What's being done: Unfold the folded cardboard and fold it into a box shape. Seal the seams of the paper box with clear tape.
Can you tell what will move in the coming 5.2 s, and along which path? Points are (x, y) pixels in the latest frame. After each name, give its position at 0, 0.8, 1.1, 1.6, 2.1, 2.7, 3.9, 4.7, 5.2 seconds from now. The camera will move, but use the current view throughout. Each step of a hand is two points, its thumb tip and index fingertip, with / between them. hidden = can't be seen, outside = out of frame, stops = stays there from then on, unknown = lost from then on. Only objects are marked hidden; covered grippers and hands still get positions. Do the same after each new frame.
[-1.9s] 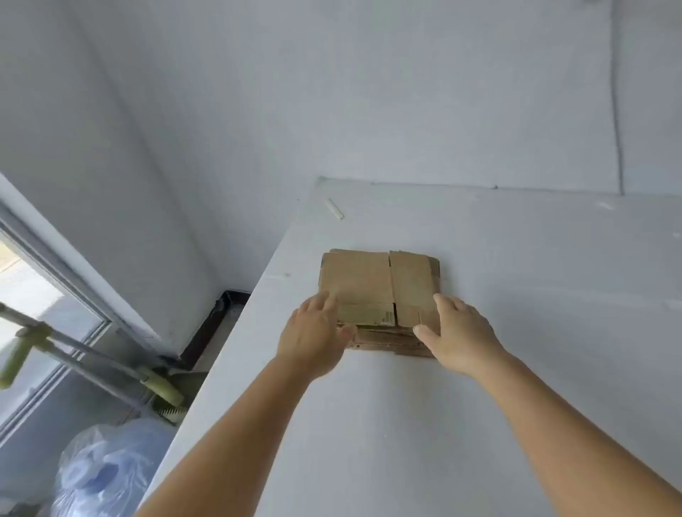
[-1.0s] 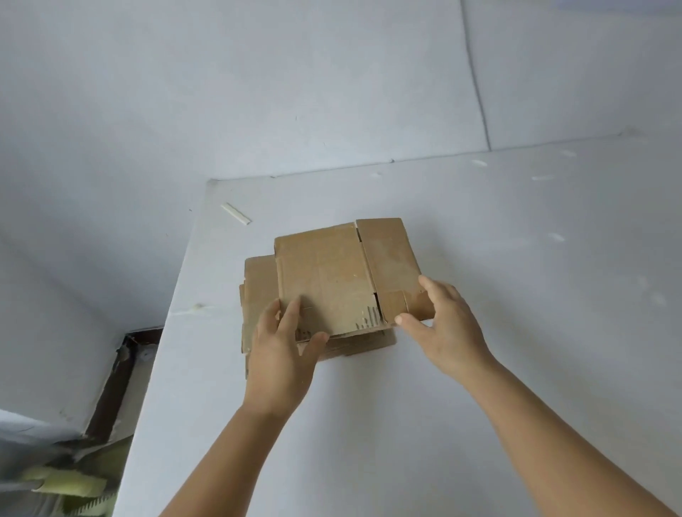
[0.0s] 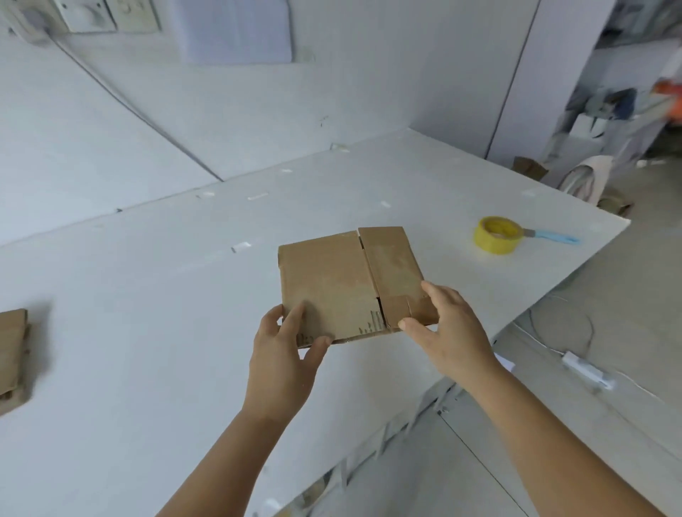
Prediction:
small brown cardboard box: (354, 286) (456, 210) (445, 193) (466, 177) (481, 179) (480, 189) (458, 197) (459, 201) (463, 204)
left hand: (326, 335)/(305, 301) (430, 245)/(417, 228) (423, 227)/(409, 214) (438, 204)/(419, 194) (437, 196)/(434, 189) (446, 211)/(453, 202) (428, 217)/(407, 187) (445, 217)/(444, 188) (439, 219)/(440, 194)
right hand: (402, 315)/(424, 275) (488, 233)/(498, 213) (471, 210)/(474, 195) (475, 179)/(466, 180) (479, 179)/(474, 181) (480, 202)/(472, 177) (456, 201)/(446, 167) (461, 205)/(443, 192) (504, 244)/(494, 237)

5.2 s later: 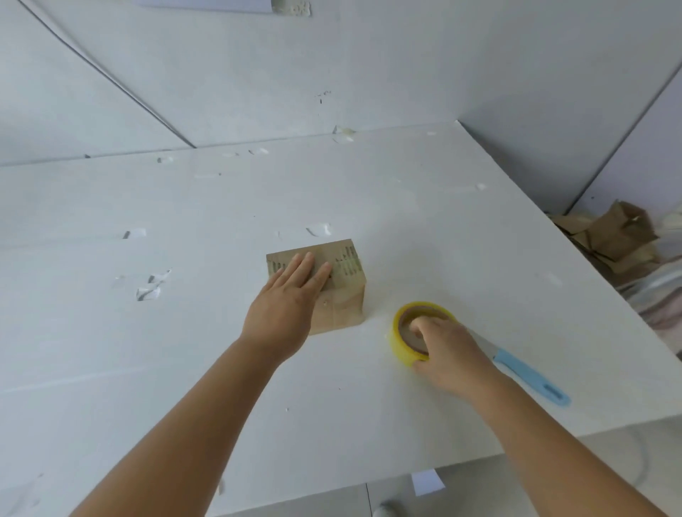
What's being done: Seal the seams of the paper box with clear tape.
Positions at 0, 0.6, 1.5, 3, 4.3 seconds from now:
small brown cardboard box: (325, 286) (327, 287) (309, 292) stops
yellowish roll of clear tape: (422, 333) (425, 256) (300, 219) (293, 231) (294, 229)
left hand: (307, 289)/(325, 253) (315, 291)/(331, 258) (309, 241)/(288, 232) (259, 239)/(268, 253) (268, 258)/(261, 264)
right hand: (416, 356)/(413, 337) (425, 291)/(420, 275) (320, 265)/(309, 246) (320, 227)/(327, 195) (325, 241)/(324, 209)

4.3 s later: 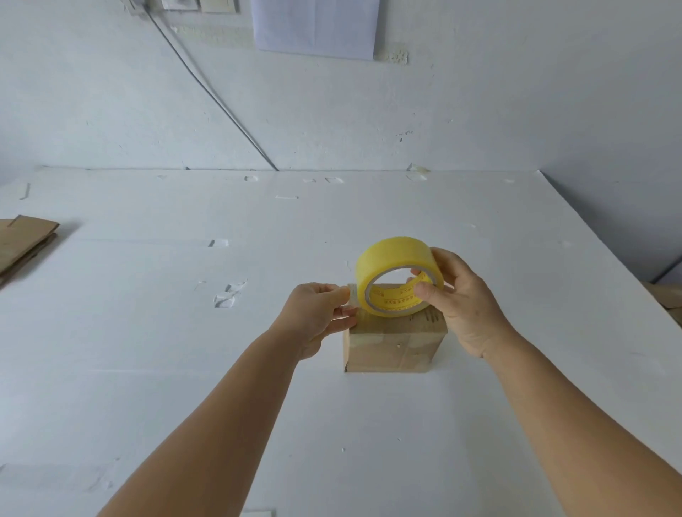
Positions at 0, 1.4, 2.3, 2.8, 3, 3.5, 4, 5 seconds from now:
small brown cardboard box: (394, 333) (394, 333) (395, 331) (399, 329) (399, 329) (400, 327) (396, 322) (414, 345)
yellowish roll of clear tape: (399, 277) (391, 278) (412, 279) (461, 285) (480, 302) (479, 317) stops
left hand: (350, 293)/(345, 298) (337, 318)/(325, 309) (398, 343)/(362, 271) (391, 342)/(361, 269) (391, 342)/(364, 269) (394, 341)/(372, 272) (458, 337)/(447, 270) (465, 302)/(466, 283)
right hand: (412, 287)/(415, 255) (391, 292)/(414, 237) (424, 245)/(423, 262) (454, 256)/(457, 264) (465, 274)/(468, 279) (458, 295)/(467, 302) (457, 291)/(470, 302) (474, 284)/(481, 306)

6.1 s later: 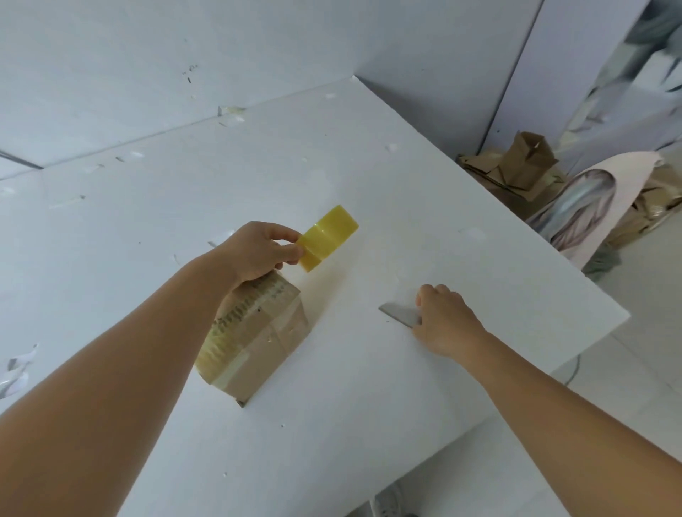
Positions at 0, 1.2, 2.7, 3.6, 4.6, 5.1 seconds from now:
yellowish roll of clear tape: (326, 238) (313, 212) (223, 218) (196, 219) (273, 220) (327, 256)
knife with light blue handle: (416, 320) (356, 291) hidden (358, 324) stops
left hand: (301, 249)/(307, 244) (296, 235)/(296, 226) (223, 253)/(219, 242) (187, 264)/(193, 243) (214, 249)/(217, 265) (191, 278)/(183, 294)
right hand: (421, 318)/(422, 303) (341, 281)/(342, 289) (277, 283)/(276, 292) (219, 193)/(234, 189) (285, 164)/(286, 180) (296, 228)/(314, 230)

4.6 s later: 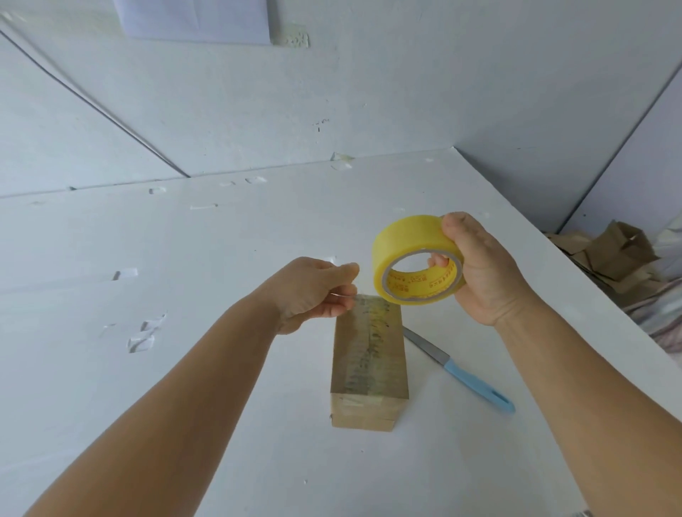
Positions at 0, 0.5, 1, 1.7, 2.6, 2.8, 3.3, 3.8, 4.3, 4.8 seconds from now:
small brown cardboard box: (369, 362) (369, 362) (369, 362) (369, 362) (354, 375) (352, 374) (385, 363) stops
yellowish roll of clear tape: (418, 259) (449, 300) (442, 312) (437, 325) (412, 322) (409, 321) (426, 327) (436, 311) (430, 295) (433, 289)
knife with light blue handle: (456, 369) (456, 369) (456, 369) (456, 369) (456, 369) (456, 369) (456, 369) (456, 369) (464, 359) (478, 347)
left hand: (356, 272)/(355, 286) (322, 291)/(315, 303) (318, 296)/(314, 308) (339, 313)/(330, 317) (399, 330)/(386, 284) (389, 327)/(381, 286) (418, 304)/(406, 291) (409, 316)/(421, 316) (403, 315)/(410, 309) (403, 309)/(411, 298)
right hand: (440, 217)/(441, 230) (426, 270)/(441, 275) (420, 280)/(435, 288) (418, 294)/(433, 304) (410, 286)/(411, 305) (401, 284)/(413, 307) (412, 296)/(436, 319) (465, 285)/(463, 277) (464, 364)/(465, 368) (476, 341)/(491, 363)

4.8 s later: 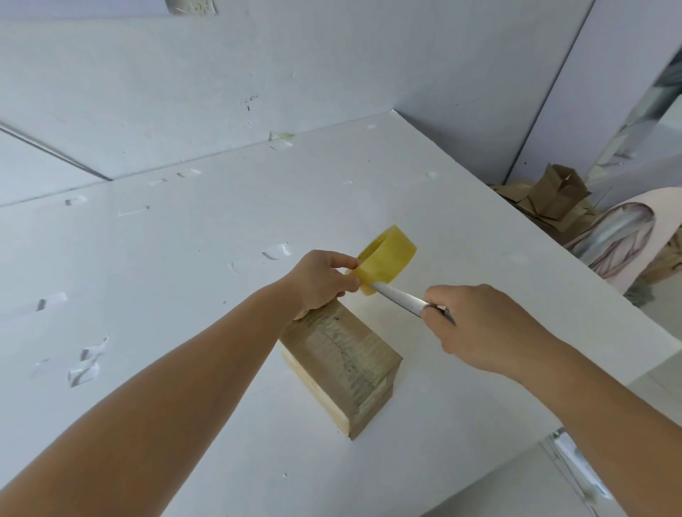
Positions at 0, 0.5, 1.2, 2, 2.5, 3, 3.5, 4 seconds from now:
small brown cardboard box: (341, 366) (341, 366) (344, 365) (343, 370) (331, 352) (287, 399) stops
yellowish roll of clear tape: (384, 259) (381, 251) (375, 249) (301, 243) (291, 205) (299, 219) (316, 291) (350, 331)
knife with light blue handle: (428, 310) (425, 324) (422, 344) stops
left hand: (357, 284)/(364, 272) (362, 276)/(366, 264) (363, 276)/(360, 263) (304, 278)/(300, 265) (297, 242)/(292, 227) (275, 257)/(286, 242) (269, 325)/(279, 301) (239, 422)/(234, 426)
right hand: (429, 304)/(445, 322) (403, 309)/(395, 314) (339, 293)/(342, 311) (337, 309)/(349, 332) (325, 267)/(306, 286) (330, 220)/(315, 205) (321, 250)/(306, 255) (302, 302)/(322, 318)

